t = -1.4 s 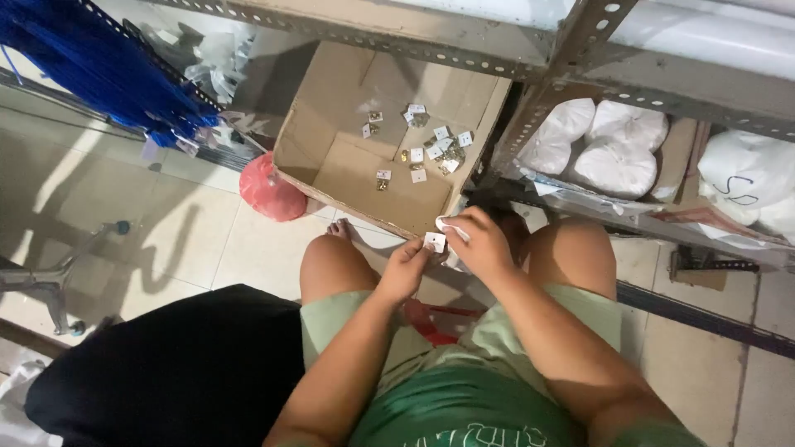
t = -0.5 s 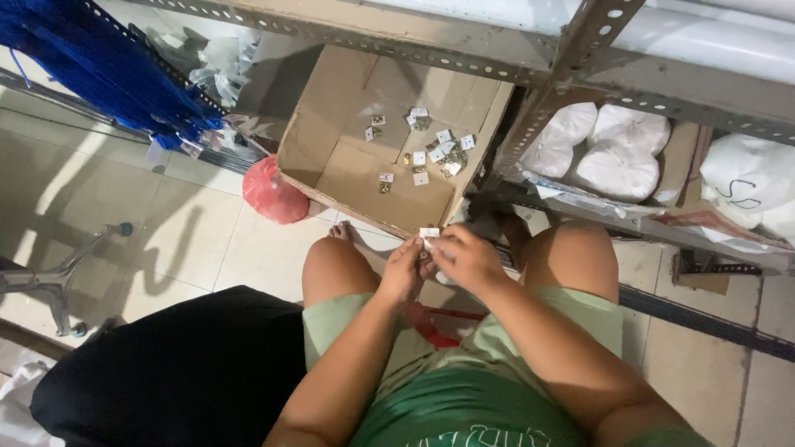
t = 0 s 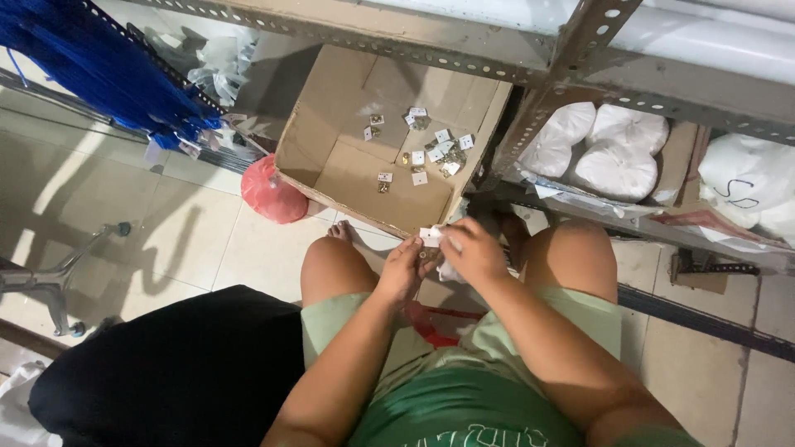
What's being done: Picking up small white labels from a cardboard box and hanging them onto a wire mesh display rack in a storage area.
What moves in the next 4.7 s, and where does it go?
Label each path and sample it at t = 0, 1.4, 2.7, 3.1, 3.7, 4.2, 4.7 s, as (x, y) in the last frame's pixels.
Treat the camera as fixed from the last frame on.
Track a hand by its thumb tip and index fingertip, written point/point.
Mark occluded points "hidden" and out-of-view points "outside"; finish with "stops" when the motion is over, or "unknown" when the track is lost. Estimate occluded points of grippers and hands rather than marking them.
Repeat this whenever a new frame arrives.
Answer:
white wiping cloth: (445, 253) (435, 245) (438, 207) (444, 223) stops
small hardware packet with white label: (430, 241) (428, 242) (393, 230) (410, 227) hidden hidden hidden
left hand: (421, 240)/(432, 231) (430, 244)/(438, 231) (390, 227)/(388, 220) (406, 227)/(407, 224) unknown
right hand: (442, 239)/(443, 234) (433, 250)/(433, 243) (427, 227)/(430, 201) (423, 232)/(419, 215) unknown

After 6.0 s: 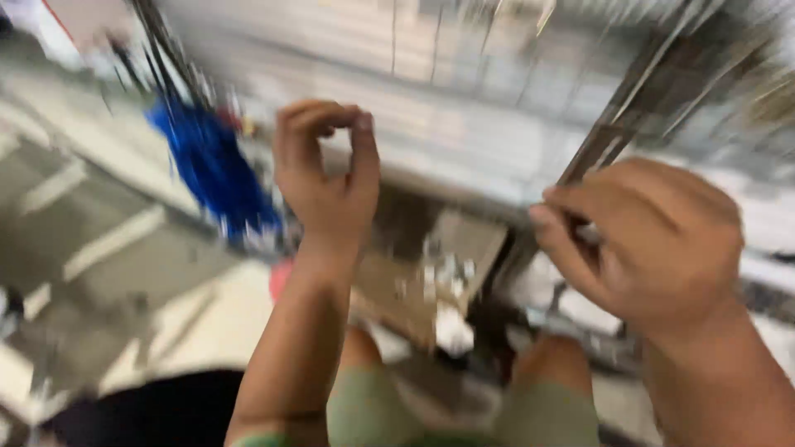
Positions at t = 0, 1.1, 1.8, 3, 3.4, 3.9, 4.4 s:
white wiping cloth: (453, 330) (453, 330) (453, 330) (453, 350) (459, 363) (465, 351) (447, 346)
small hardware packet with white label: hidden (431, 281) (431, 299) (431, 348) (435, 352) (427, 343) (434, 347)
left hand: (353, 114)/(352, 120) (370, 264)/(365, 259) (423, 303)/(425, 289) (437, 346)/(439, 346) (437, 349)/(442, 352) (426, 342)/(430, 337) (436, 344)/(442, 335)
right hand: (537, 204)/(552, 201) (431, 287)/(432, 275) (430, 299)/(435, 286) (455, 365)/(457, 347) (453, 368)/(462, 356) (467, 343)/(482, 340) (438, 355)/(435, 340)

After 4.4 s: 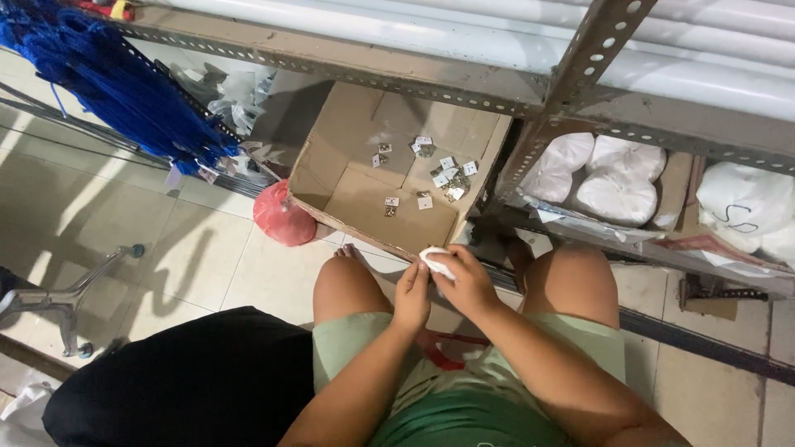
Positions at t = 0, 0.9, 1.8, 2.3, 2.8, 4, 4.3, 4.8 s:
right hand: (431, 270)/(425, 256) (434, 269)/(428, 256) (440, 267)/(432, 255) (441, 273)/(431, 264) (447, 265)/(441, 252) (436, 271)/(429, 259) (441, 263)/(435, 249) (444, 264)/(437, 250)

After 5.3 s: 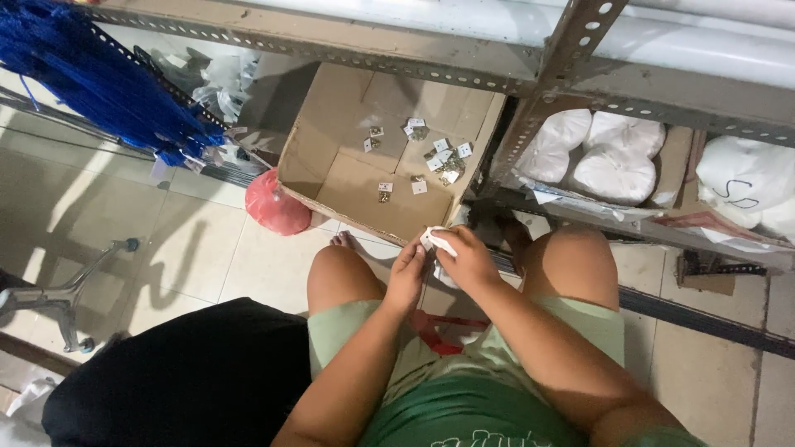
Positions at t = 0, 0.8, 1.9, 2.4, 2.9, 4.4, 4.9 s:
left hand: (425, 247)/(430, 229) (424, 254)/(410, 228) (429, 262)/(398, 221) (427, 260)/(398, 224) (419, 247)/(418, 226) (424, 243)/(427, 236) (430, 251)/(431, 234)

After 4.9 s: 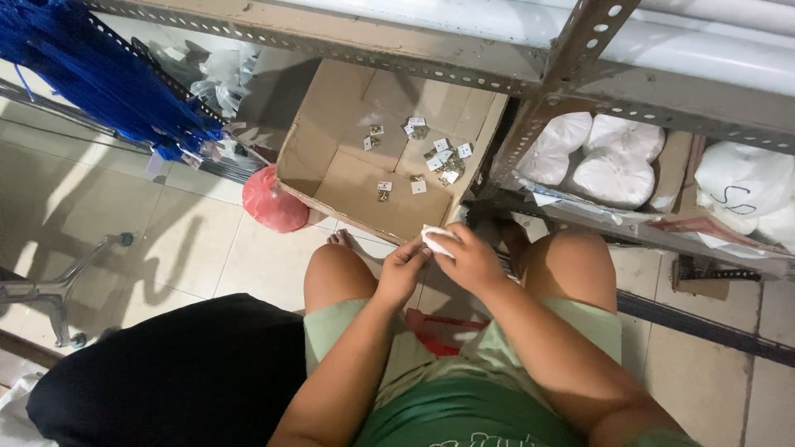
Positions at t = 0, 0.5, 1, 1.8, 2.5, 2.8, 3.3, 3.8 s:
left hand: (428, 250)/(430, 234) (428, 250)/(433, 235) (429, 249)/(431, 233) (429, 247)/(428, 234) (422, 250)/(422, 229) (421, 249)/(414, 225) (418, 251)/(404, 223) (423, 250)/(412, 224)

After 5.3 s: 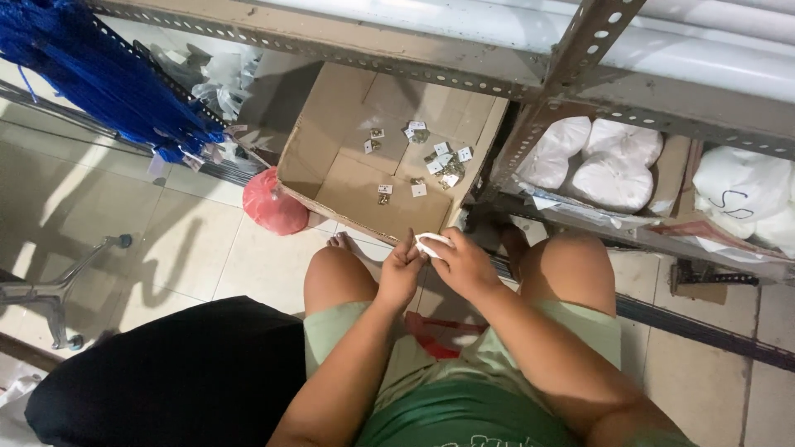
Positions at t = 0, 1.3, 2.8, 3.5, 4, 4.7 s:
white wiping cloth: (431, 245) (435, 244) (448, 244) (432, 251) (434, 251) (449, 246)
left hand: (421, 258)/(405, 229) (414, 246)/(415, 232) (410, 247)/(410, 234) (427, 251)/(427, 243) (428, 257)/(430, 238) (429, 269)/(401, 246)
right hand: (437, 255)/(425, 243) (438, 257)/(428, 242) (449, 246)/(440, 228) (437, 260)/(425, 250) (439, 262)/(428, 253) (448, 246)/(439, 232)

